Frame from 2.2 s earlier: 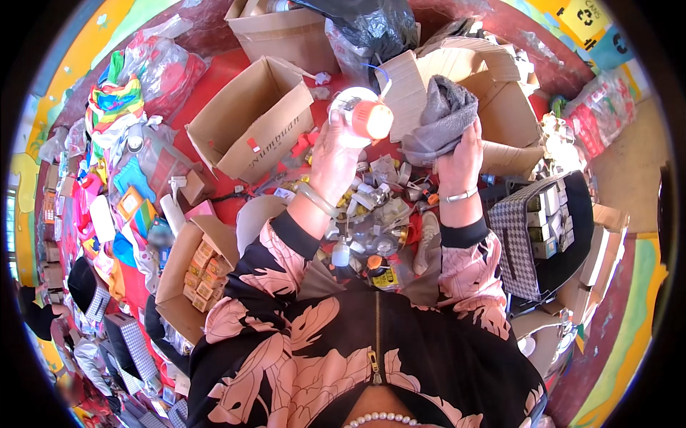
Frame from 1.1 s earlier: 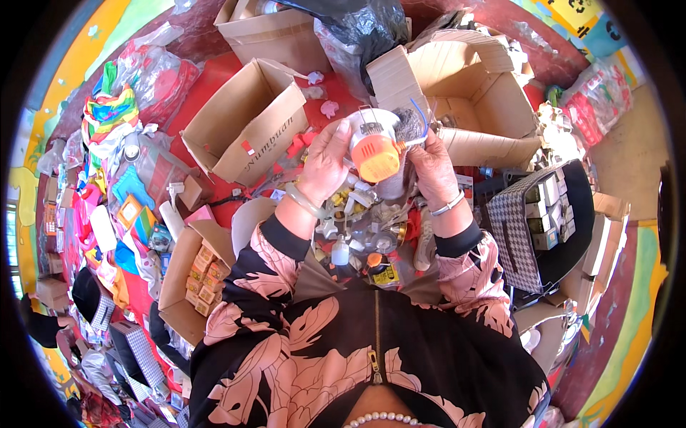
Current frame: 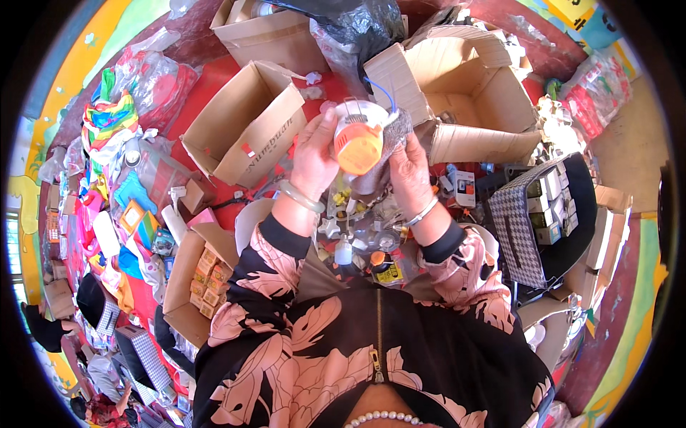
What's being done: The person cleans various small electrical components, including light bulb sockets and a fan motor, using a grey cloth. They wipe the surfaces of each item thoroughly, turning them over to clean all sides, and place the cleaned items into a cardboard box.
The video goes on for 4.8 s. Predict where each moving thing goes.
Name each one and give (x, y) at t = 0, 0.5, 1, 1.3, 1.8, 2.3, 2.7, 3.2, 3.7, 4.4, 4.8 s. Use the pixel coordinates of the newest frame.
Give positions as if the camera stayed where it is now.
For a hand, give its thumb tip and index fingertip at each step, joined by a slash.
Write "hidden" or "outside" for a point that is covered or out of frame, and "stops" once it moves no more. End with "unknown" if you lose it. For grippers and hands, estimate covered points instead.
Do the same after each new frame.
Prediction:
white downlight with orange cap: (360, 137) (391, 110) (337, 93) (386, 127) (372, 169) (353, 146) (358, 145) (378, 136) (381, 175) (381, 178) (362, 160)
grey cloth: (390, 144) (395, 155) (432, 138) (417, 157) (397, 136) (383, 161) (383, 161) (414, 126) (387, 138) (399, 148) (387, 136)
left hand: (331, 112)/(360, 111) (358, 125)/(370, 114) (328, 124)/(333, 100) (349, 135)/(366, 121) (360, 135)/(370, 135) (324, 117)/(349, 118) (332, 117)/(351, 119) (349, 127)/(363, 123) (367, 144)/(369, 148) (370, 148)/(369, 148) (354, 140)/(360, 138)
right hand: (392, 141)/(384, 125) (413, 124)/(411, 114) (456, 112)/(446, 105) (415, 131)/(409, 116) (394, 144)/(390, 133) (386, 145)/(375, 134) (390, 147)/(379, 134) (410, 130)/(403, 115) (396, 149)/(385, 141) (397, 131)/(398, 136) (377, 164)/(381, 131)

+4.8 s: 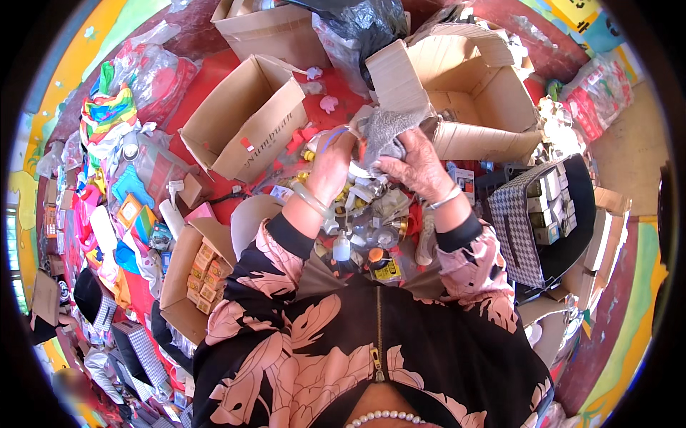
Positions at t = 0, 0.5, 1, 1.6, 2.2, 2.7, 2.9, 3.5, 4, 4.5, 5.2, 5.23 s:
white downlight with orange cap: (362, 155) (395, 144) (377, 127) (374, 158) (374, 132) (373, 135) (386, 151) (364, 120) (387, 145) (362, 134) (363, 123) (358, 119)
grey cloth: (388, 132) (418, 125) (439, 114) (402, 144) (419, 134) (405, 120) (416, 119) (431, 121) (425, 139) (406, 118) (420, 142) (412, 144)
left hand: (354, 135)/(361, 133) (371, 135)/(385, 133) (385, 168)/(355, 97) (392, 193)/(385, 126) (387, 164)/(364, 108) (395, 176)/(360, 106) (393, 183)/(373, 118) (373, 154)/(347, 102) (356, 128)/(387, 129) (328, 117)/(386, 124) (321, 116)/(373, 117) (322, 117)/(370, 115)
right hand: (378, 160)/(382, 127) (422, 117)/(410, 115) (476, 105)/(450, 92) (403, 170)/(395, 135) (436, 130)/(433, 118) (395, 128)/(391, 113) (407, 120)/(405, 113) (463, 109)/(436, 102) (442, 101)/(432, 99) (391, 155)/(389, 138) (431, 107)/(414, 107) (417, 115)/(409, 117)

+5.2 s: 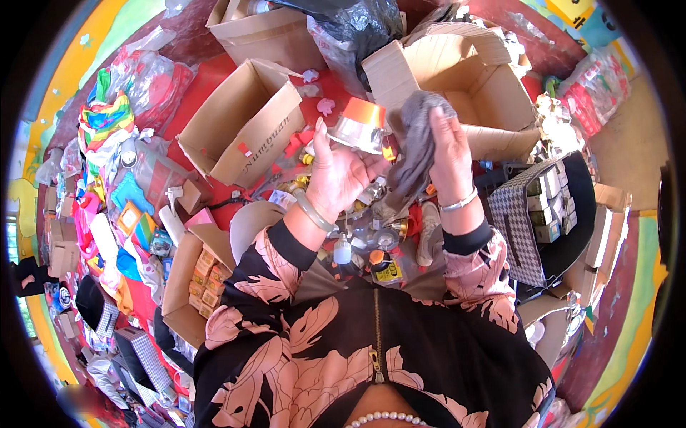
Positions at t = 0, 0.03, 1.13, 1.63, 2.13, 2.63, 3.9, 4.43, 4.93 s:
white downlight with orange cap: (360, 126) (355, 122) (207, 116) hidden hidden hidden hidden hidden hidden
gold-rimmed finned downlight: hidden hidden hidden hidden hidden hidden (402, 137) (383, 131) (367, 126)
grey cloth: (418, 144) (410, 146) (412, 165) (413, 173) (434, 166) (445, 173) (421, 124) (383, 133) (422, 137)
left hand: (318, 121)/(370, 120) (319, 122)/(367, 118) (221, 107)/(196, 114) (239, 140)/(231, 146) (286, 118)/(280, 121) (302, 195)/(294, 186) (398, 144)/(396, 107) (364, 125)/(386, 122) (339, 109)/(366, 96)
right hand: (428, 109)/(411, 109) (415, 117)/(406, 119) (424, 121)/(419, 126) (427, 139)/(423, 142) (456, 133)/(447, 132) (469, 142)/(459, 140) (429, 121)/(422, 118) (389, 149)/(380, 129) (437, 128)/(438, 108)

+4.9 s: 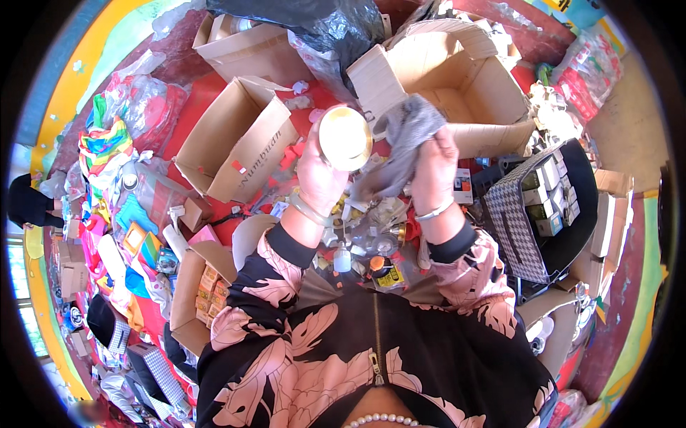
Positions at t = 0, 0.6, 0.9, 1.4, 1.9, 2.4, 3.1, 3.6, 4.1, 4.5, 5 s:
gold-rimmed finned downlight: (345, 138) (369, 152) (355, 142) (334, 134) (333, 133) (381, 121) (357, 123) (342, 116) (361, 137) (376, 153) (356, 119)
grey cloth: (403, 143) (395, 142) (405, 128) (356, 139) (355, 143) (386, 171) (404, 139) (457, 122) (373, 133) (392, 164) (396, 162)
left hand: (317, 124)/(342, 109) (373, 151)/(373, 123) (340, 128)/(357, 117) (313, 124)/(335, 115) (310, 120)/(331, 109) (352, 127)/(355, 107) (374, 141)/(358, 109) (355, 135)/(349, 108) (375, 163)/(375, 134) (379, 168)/(379, 126) (361, 137)/(357, 111)
right hand: (418, 133)/(417, 112) (382, 136)/(386, 125) (411, 126)/(389, 123) (357, 166)/(353, 149) (349, 174)/(344, 150) (414, 121)/(397, 113) (420, 123)/(416, 106) (487, 107)/(477, 88) (378, 157)/(372, 145) (401, 141)/(398, 128) (414, 141)/(408, 129)

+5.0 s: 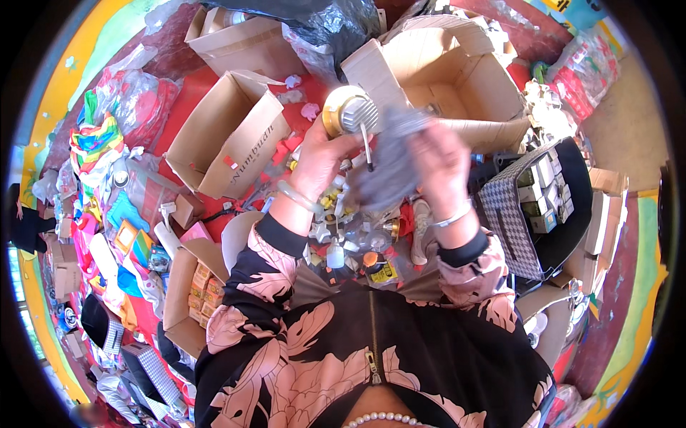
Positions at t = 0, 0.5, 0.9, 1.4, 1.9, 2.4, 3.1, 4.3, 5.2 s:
gold-rimmed finned downlight: (350, 113) (363, 137) (361, 133) (344, 116) (348, 117) (380, 153) (343, 106) (373, 164) (365, 154)
grey cloth: (392, 158) (403, 159) (390, 155) (353, 144) (410, 141) (420, 176) (415, 146) (413, 156) (388, 157)
left hand: (356, 132)/(352, 106) (343, 131)/(362, 121) (338, 124)/(358, 114) (319, 114)/(340, 106) (319, 117)/(348, 104) (367, 141)/(383, 138) (332, 122)/(339, 95) (372, 179)/(369, 150) (362, 156)/(367, 136)
right hand: (412, 137)/(405, 124) (398, 142)/(400, 132) (397, 136)/(396, 128) (361, 154)/(360, 148) (420, 116)/(414, 104) (412, 142)/(403, 133) (426, 120)/(426, 111) (413, 134)/(412, 122) (387, 134)/(383, 124)

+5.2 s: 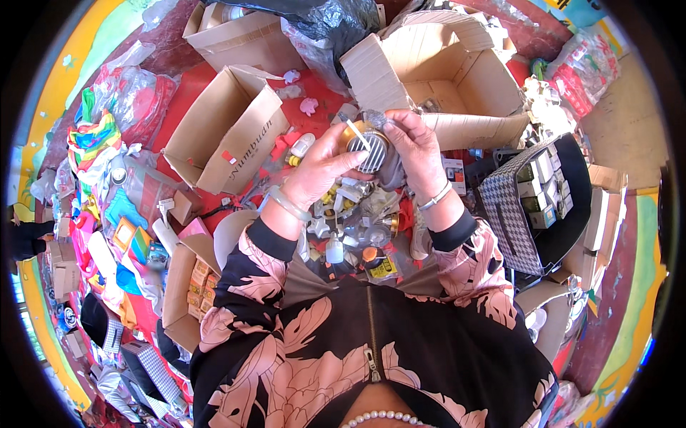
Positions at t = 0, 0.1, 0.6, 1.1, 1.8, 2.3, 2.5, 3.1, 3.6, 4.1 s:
gold-rimmed finned downlight: (366, 148) (366, 148) (357, 128) (339, 128) (331, 119) (359, 144) (366, 146) (352, 140) (204, 107) hidden
grey cloth: (388, 150) (390, 153) (419, 115) (375, 152) (381, 129) (371, 147) (385, 144) (364, 145) (409, 137) (419, 147)
left hand: (362, 149)/(367, 129) (361, 147)/(367, 130) (337, 120)/(353, 117) (327, 122)/(341, 117) (307, 115)/(333, 105) (338, 120)/(372, 117) (347, 124)/(375, 126) (338, 124)/(367, 123) (199, 100)/(209, 110) (217, 151)/(214, 157)
right hand: (387, 127)/(383, 117) (389, 124)/(385, 117) (425, 106)/(426, 87) (379, 138)/(372, 117) (399, 119)/(394, 89) (364, 136)/(375, 105) (393, 114)/(389, 110) (372, 134)/(370, 115) (439, 107)/(427, 105) (445, 120)/(433, 114)

